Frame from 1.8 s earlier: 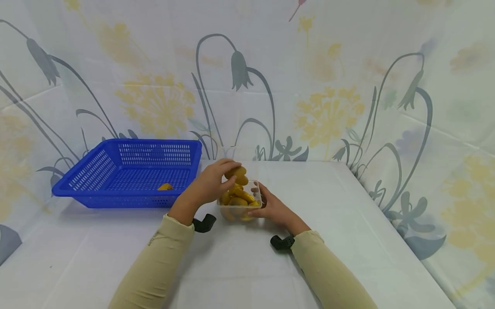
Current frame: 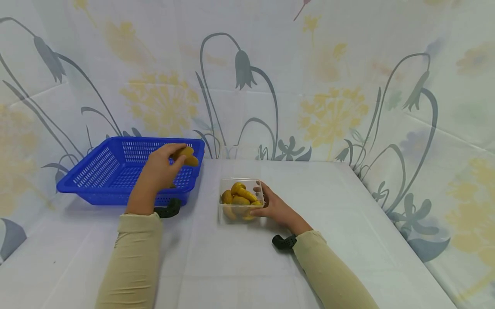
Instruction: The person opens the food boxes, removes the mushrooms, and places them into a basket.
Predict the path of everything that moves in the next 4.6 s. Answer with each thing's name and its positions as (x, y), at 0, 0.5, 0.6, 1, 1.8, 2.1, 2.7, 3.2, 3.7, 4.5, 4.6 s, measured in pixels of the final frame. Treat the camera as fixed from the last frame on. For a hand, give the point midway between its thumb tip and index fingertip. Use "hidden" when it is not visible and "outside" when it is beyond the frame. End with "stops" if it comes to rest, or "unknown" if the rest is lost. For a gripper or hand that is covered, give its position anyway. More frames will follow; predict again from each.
yellow-brown toy mushroom: (188, 157) (177, 159) (177, 160) (178, 165) (183, 179) (181, 183) stops
left hand: (189, 151) (179, 154) (179, 155) (182, 161) (187, 168) (189, 167) (199, 166) (214, 169) (232, 178) (253, 194) (255, 195)

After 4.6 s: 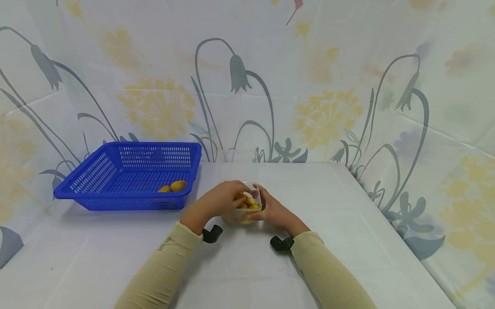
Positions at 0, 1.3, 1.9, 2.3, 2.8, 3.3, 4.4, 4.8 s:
yellow-brown toy mushroom: (245, 198) (245, 200) (244, 197) (239, 190) (231, 183) (218, 175) (190, 165) (186, 165)
left hand: (251, 197) (255, 200) (251, 196) (246, 189) (237, 181) (224, 173) (196, 163) (191, 163)

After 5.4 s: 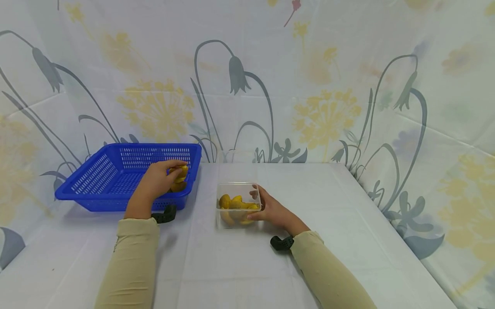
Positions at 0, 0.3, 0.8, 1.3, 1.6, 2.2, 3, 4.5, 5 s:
left hand: (188, 167) (184, 166) (182, 166) (181, 172) (178, 172) (186, 170) (203, 172) (237, 186) (249, 195)

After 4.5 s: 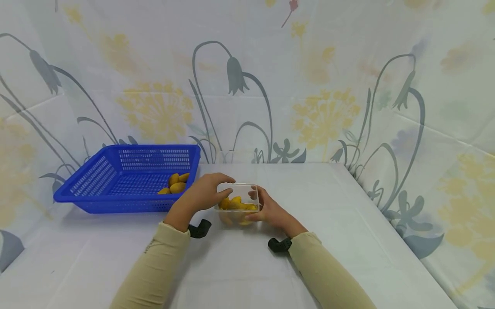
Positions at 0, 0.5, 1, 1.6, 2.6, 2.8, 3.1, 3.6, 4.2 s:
yellow toy mushroom with curved stem: (249, 208) (249, 208) (249, 208) (249, 209) (250, 207) (249, 205) (248, 202) (246, 198) (244, 193)
left hand: (236, 187) (248, 195) (255, 203) (259, 208) (258, 204) (256, 203) (256, 202) (252, 190) (246, 184)

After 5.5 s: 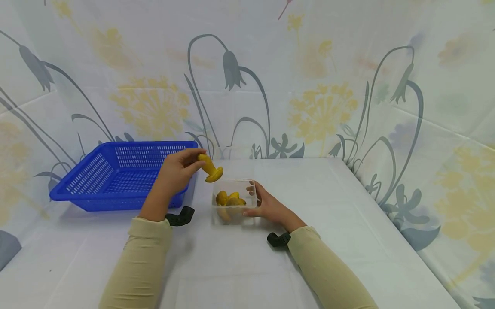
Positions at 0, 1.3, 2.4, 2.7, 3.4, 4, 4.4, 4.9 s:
yellow toy mushroom with curved stem: (210, 168) (176, 162) (165, 168) (163, 171) (163, 175) (166, 179) (163, 181) (163, 181)
left hand: (208, 157) (175, 152) (166, 162) (165, 164) (166, 169) (171, 172) (172, 170) (176, 166)

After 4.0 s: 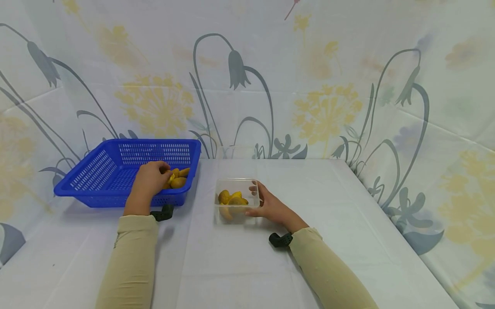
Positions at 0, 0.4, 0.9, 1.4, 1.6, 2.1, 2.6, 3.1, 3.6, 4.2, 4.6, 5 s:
yellow toy mushroom with tapered stem: (237, 198) (237, 198) (237, 198) (237, 198) (237, 198) (237, 198) (237, 198) (237, 198) (237, 201) (238, 201) (238, 195) (214, 173)
left hand: (174, 171) (175, 168) (179, 165) (192, 164) (201, 167) (225, 179) (242, 192) (244, 201) (245, 205) (243, 200) (235, 189) (210, 170)

